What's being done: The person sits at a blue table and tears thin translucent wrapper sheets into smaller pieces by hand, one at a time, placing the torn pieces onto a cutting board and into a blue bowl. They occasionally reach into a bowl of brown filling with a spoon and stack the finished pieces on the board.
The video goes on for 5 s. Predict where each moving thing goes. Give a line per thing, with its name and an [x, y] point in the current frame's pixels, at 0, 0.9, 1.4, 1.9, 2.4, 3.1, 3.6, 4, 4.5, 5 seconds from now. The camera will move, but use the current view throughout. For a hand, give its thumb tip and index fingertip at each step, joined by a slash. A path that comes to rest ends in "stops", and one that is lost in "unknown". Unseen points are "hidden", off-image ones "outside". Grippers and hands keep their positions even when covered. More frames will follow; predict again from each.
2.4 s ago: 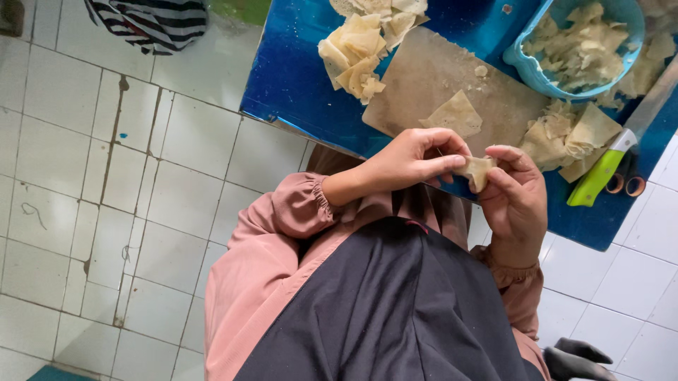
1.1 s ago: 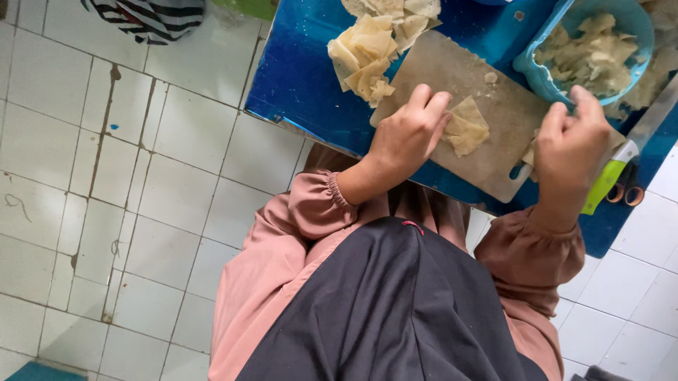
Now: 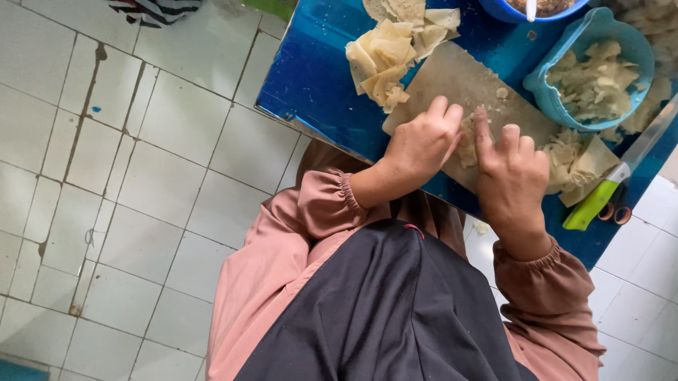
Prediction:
white plastic spoon: [531, 8] [531, 8] outside outside outside [520, 164] [542, 143] outside [531, 6] [531, 6]
thin pale wrapper sheet: [467, 131] [467, 131] [467, 131] [467, 131] [467, 131] [476, 133] [484, 139] [484, 139] [483, 134] [478, 127]
left hand: [459, 133]/[452, 121] [450, 125]/[450, 120] [464, 137]/[465, 123] [464, 145]/[473, 122] [461, 133]/[473, 110] [454, 134]/[464, 107] [462, 133]/[474, 113] [462, 139]/[464, 129] [453, 146]/[452, 146] [449, 149]/[452, 145]
right hand: [495, 148]/[482, 111] [532, 122]/[543, 114] outside outside outside [550, 179]/[536, 173] [539, 168]/[545, 162] [572, 22]/outside [495, 145]/[502, 142] [474, 146]/[479, 141]

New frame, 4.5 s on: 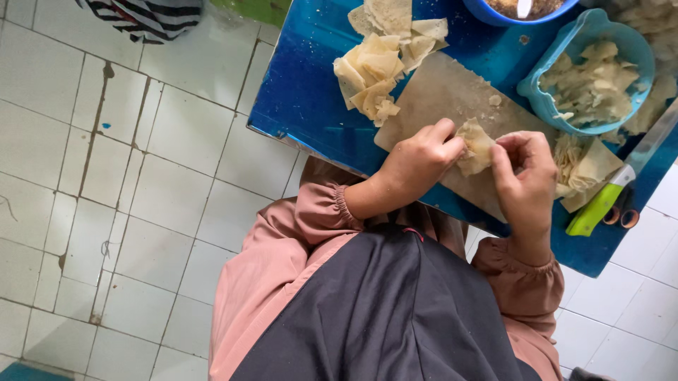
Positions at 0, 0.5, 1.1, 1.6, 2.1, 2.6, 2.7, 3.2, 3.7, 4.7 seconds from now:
thin pale wrapper sheet: [476, 143] [470, 137] [471, 134] [470, 131] [473, 130] [473, 129] [471, 126] [471, 126] [474, 119] hidden
left hand: [452, 151]/[451, 150] [448, 154]/[451, 150] [449, 158]/[453, 149] [458, 145]/[454, 141] [464, 139]/[456, 133] [461, 134]/[460, 130] [449, 141]/[458, 136] [462, 132]/[452, 126] [447, 136]/[465, 107] [416, 129]/[413, 75]
right hand: [496, 148]/[503, 144] [474, 150]/[479, 144] [470, 152]/[480, 149] [469, 146]/[479, 141] [474, 148]/[476, 139] [472, 144]/[472, 135] [472, 144]/[474, 135] [473, 137]/[476, 132] [483, 136]/[482, 120] [628, 87]/[647, 77]

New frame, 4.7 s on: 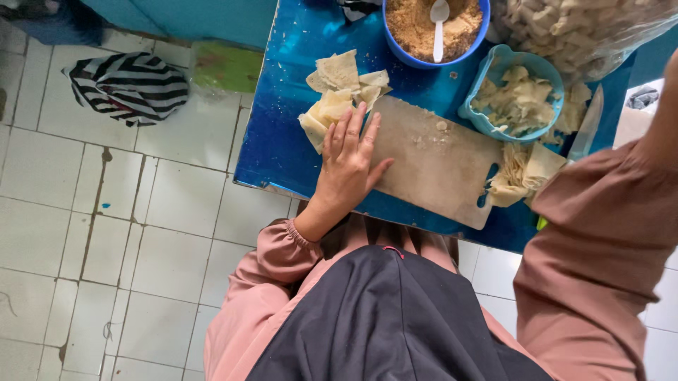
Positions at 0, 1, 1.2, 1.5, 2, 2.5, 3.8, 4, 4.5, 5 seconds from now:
thin pale wrapper sheet: hidden [569, 157] [540, 158] [553, 164] [428, 194] [407, 178] [389, 203] stops
triangular pale wrapper sheet: hidden hidden hidden hidden hidden hidden [427, 172] [429, 142] [383, 151] [380, 154]
left hand: [389, 161]/[376, 116] [424, 178]/[430, 156] [466, 197]/[478, 181] [477, 185]/[482, 147] [434, 165]/[431, 153] [424, 127]/[417, 118] [419, 168]/[418, 161] [422, 138]/[422, 125] [378, 147]/[376, 142] [357, 116]/[341, 100]
right hand: [562, 96]/[574, 85] [593, 159]/[586, 158] [533, 169]/[543, 158] [547, 170]/[557, 160] [464, 162]/[470, 157] [448, 127]/[454, 113] [443, 163]/[445, 162] [444, 140]/[450, 139] [385, 126]/[387, 127] [373, 93]/[376, 88]

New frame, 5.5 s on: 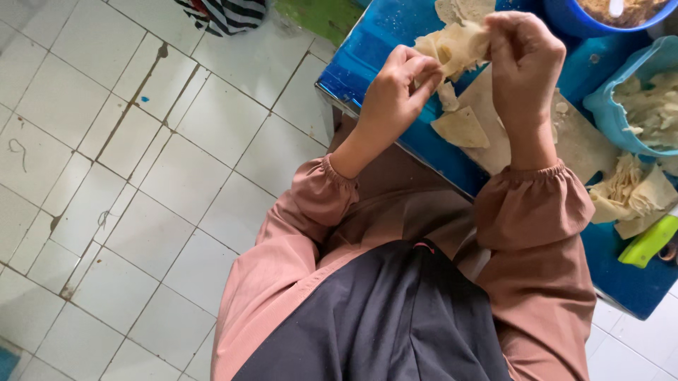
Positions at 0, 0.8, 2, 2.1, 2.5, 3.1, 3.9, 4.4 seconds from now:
thin pale wrapper sheet: [533, 132] [533, 132] [505, 120] [544, 109] [524, 120] stops
torn pale wrapper scrap: [456, 49] [435, 76] [445, 74] [450, 80] [508, 144] [506, 136] [505, 139] [506, 142]
left hand: [439, 77]/[437, 68] [425, 76]/[427, 71] [432, 73]/[427, 63] [440, 83]/[436, 72] [488, 138]/[491, 132] [479, 136]/[474, 129] [478, 139]/[479, 117] [482, 142]/[473, 127]
right hand: [490, 22]/[485, 16] [493, 74]/[502, 65] [498, 122]/[503, 118] [534, 122]/[540, 112] [520, 151]/[517, 132] [499, 151]/[516, 142] [527, 155]/[539, 123] [523, 168]/[512, 129]

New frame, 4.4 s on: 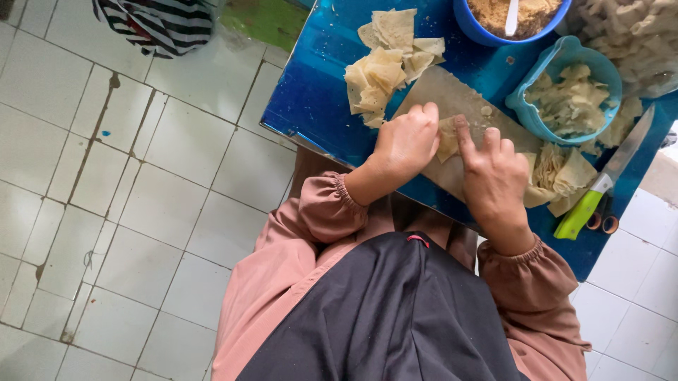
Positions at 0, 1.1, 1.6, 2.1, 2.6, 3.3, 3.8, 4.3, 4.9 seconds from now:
white plastic spoon: [513, 15] outside outside outside [521, 136] [513, 152] hidden hidden hidden
left hand: [438, 133]/[427, 121] [449, 133]/[440, 122] [448, 135]/[451, 122] [441, 127]/[444, 113] [436, 130]/[441, 112] [442, 134]/[449, 116] [447, 139]/[445, 134] [446, 147]/[450, 139] [443, 142]/[445, 136]
right hand: [478, 154]/[461, 119] outside outside outside [567, 137]/[555, 133] [555, 162]/[543, 156] unknown

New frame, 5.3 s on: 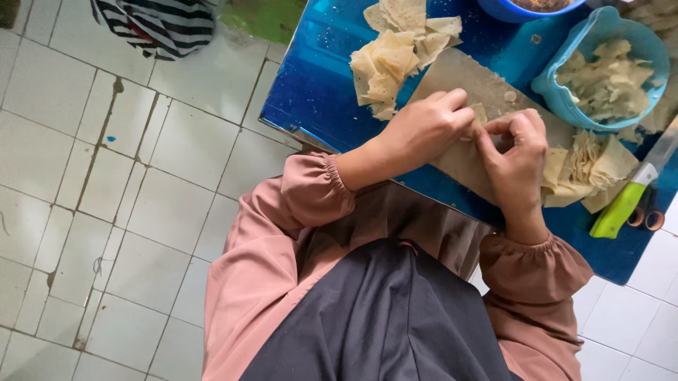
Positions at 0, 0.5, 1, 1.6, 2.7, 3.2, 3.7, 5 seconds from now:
thin pale wrapper sheet: [476, 117] [482, 116] [485, 119] [485, 108] [485, 93] [602, 29] hidden hidden
left hand: [457, 130]/[459, 124] [460, 126]/[463, 119] [466, 116]/[470, 113] [472, 112]/[474, 96] [453, 96]/[473, 44] [401, 106]/[381, 55] [413, 109]/[397, 61] [378, 74]/[378, 63]
right hand: [479, 131]/[487, 133] [476, 132]/[480, 130] [475, 136]/[482, 128] [477, 128]/[483, 126] [487, 105]/[490, 95] [603, 51]/[606, 45] outside [391, 65]/[392, 49]

